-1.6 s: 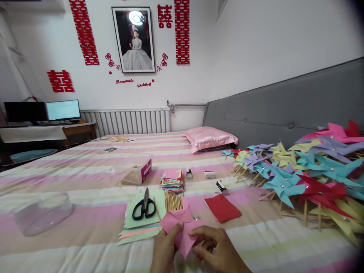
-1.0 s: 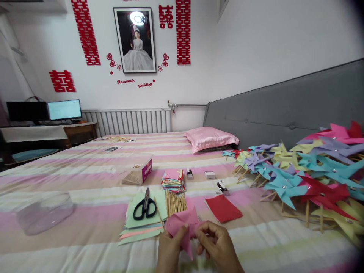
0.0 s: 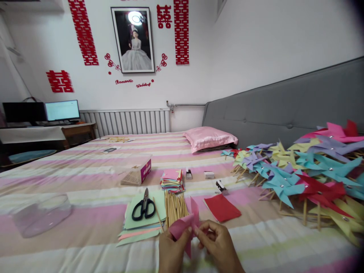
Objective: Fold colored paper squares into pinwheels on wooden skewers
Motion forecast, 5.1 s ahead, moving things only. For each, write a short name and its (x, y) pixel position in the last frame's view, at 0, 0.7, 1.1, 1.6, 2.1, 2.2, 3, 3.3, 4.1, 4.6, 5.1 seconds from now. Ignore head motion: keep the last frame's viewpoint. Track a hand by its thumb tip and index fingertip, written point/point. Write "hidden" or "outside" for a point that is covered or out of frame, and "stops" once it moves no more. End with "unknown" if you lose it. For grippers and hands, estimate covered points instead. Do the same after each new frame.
pink paper pinwheel: (188, 227) (191, 229) (193, 230) (198, 244) (198, 244) (197, 242) (182, 229) (183, 228) (184, 227) (184, 227) (177, 223)
left hand: (193, 227)/(192, 226) (191, 225)/(191, 226) (196, 229)/(194, 228) (201, 243)/(194, 252) (200, 245)/(194, 252) (198, 241)/(192, 248) (182, 225)/(178, 231) (184, 226)/(178, 236) (190, 226)/(191, 234) (187, 226)/(187, 234) (176, 223)/(176, 230)
right hand: (194, 228)/(198, 237) (196, 226)/(204, 213) (199, 225)/(204, 210) (200, 247)/(197, 216) (200, 245)/(198, 213) (199, 240)/(199, 211) (189, 249)/(184, 245) (188, 239)/(189, 244) (192, 229)/(195, 239) (193, 228)/(195, 240) (211, 223)/(205, 215)

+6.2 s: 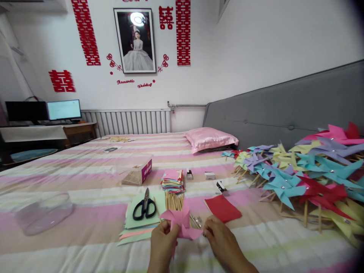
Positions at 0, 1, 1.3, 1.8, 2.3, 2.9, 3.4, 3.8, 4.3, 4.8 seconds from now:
pink paper pinwheel: (181, 223) (182, 224) (183, 223) (186, 227) (190, 226) (190, 226) (191, 226) (193, 224) (195, 227) (196, 228)
left hand: (179, 222)/(180, 229) (180, 222)/(180, 231) (181, 222)/(180, 231) (191, 227)/(189, 237) (197, 230)/(192, 239) (198, 232)/(192, 241) (197, 228)/(194, 242) (197, 227)/(193, 240) (197, 229)/(195, 241) (198, 231)/(196, 242)
right hand: (210, 229)/(205, 235) (211, 232)/(205, 234) (211, 228)/(207, 232) (197, 231)/(195, 234) (195, 232)/(194, 235) (196, 230)/(196, 235) (196, 229)/(200, 234) (197, 229)/(195, 220) (196, 229)/(193, 227) (196, 229)/(194, 229)

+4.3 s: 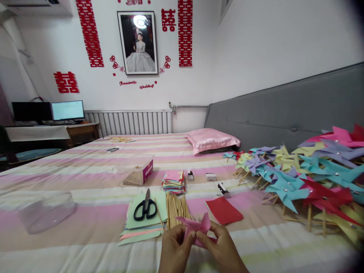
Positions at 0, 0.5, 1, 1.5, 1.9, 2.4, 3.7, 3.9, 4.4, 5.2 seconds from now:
pink paper pinwheel: (196, 228) (197, 229) (198, 229) (203, 227) (212, 218) (213, 219) (223, 208) (226, 206) (233, 204) (221, 218)
wooden skewer: hidden hidden hidden hidden hidden hidden (187, 207) (196, 204) (207, 218) (204, 222)
left hand: (198, 230)/(196, 242) (199, 232)/(197, 243) (203, 234)/(200, 241) (188, 225)/(187, 231) (174, 226)/(177, 229) (182, 218)/(184, 223) (176, 216)/(177, 223) (185, 215)/(184, 223) (193, 225)/(192, 234) (195, 228)/(195, 237)
right hand: (197, 230)/(194, 229) (197, 230)/(195, 230) (199, 228)/(197, 227) (203, 226)/(203, 227) (213, 217)/(213, 219) (214, 217)/(214, 219) (223, 211)/(226, 213) (227, 209)/(226, 206) (231, 206)/(229, 201) (220, 220)/(214, 211)

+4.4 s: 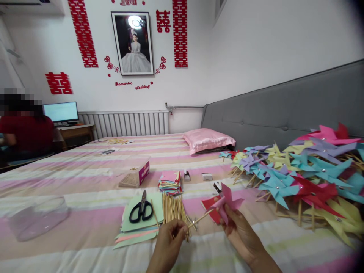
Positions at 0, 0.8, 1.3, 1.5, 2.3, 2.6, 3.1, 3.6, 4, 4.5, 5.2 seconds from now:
pink paper pinwheel: (226, 203) (214, 218) (198, 242) stops
wooden skewer: (201, 218) (198, 222) (188, 222) (189, 230) stops
left hand: (188, 226)/(187, 234) (190, 229)/(190, 238) (179, 227)/(179, 236) (178, 231)/(178, 240) (181, 234)/(178, 243) (180, 232)/(178, 242) (179, 233)/(178, 243) (180, 234)/(177, 245) (177, 235)/(177, 242) stops
right hand: (224, 205)/(222, 200) (213, 220)/(207, 211) (207, 237)/(202, 241) (209, 236)/(200, 240) stops

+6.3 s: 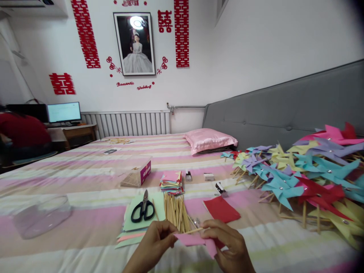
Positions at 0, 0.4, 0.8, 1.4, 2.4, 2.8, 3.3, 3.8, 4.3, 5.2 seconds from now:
pink paper pinwheel: (200, 240) (199, 241) (200, 242) (200, 242) (203, 238) (205, 234) (205, 224) (205, 222) (206, 222) (201, 215)
wooden skewer: (192, 231) (192, 232) (193, 232) (192, 232) hidden hidden (193, 231) (193, 231) (194, 231) (190, 224)
left hand: (181, 236)/(178, 242) (181, 235)/(178, 243) (180, 236)/(179, 242) (180, 236)/(178, 243) (186, 237)/(180, 246) (188, 235)/(182, 246) (185, 236)/(187, 247) (186, 234)/(189, 245) (189, 237)/(189, 251) (184, 229)/(186, 244)
right hand: (211, 236)/(202, 240) (211, 235)/(202, 240) (211, 235)/(203, 239) (210, 236)/(203, 240) (208, 236)/(206, 236) (207, 231)/(206, 231) (206, 222)/(207, 212) (206, 222)/(204, 221) (206, 222)/(203, 222) (216, 213)/(215, 209)

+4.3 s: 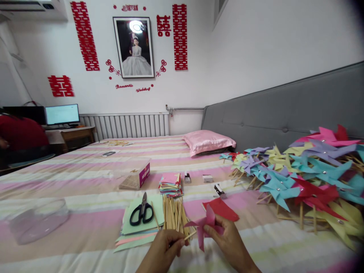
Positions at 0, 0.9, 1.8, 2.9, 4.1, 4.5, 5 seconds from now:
pink paper pinwheel: (204, 224) (200, 217) (198, 211) (184, 199) (246, 191) (250, 193) (250, 193)
wooden skewer: (193, 234) (189, 226) hidden (186, 219) (249, 207) hidden hidden
silver thumbtack: hidden (200, 217) (198, 211) (184, 199) (245, 190) hidden hidden
left hand: (187, 239)/(188, 253) (183, 231)/(185, 247) (183, 227)/(181, 244) (189, 226)/(193, 232) (185, 225)/(186, 233) (175, 210)/(175, 211) (190, 187)/(176, 157)
right hand: (205, 224)/(202, 224) (215, 215)/(213, 211) (207, 221)/(208, 226) (191, 245)/(190, 236) (253, 217)/(250, 221) (242, 202)/(242, 197) (212, 181)/(226, 153)

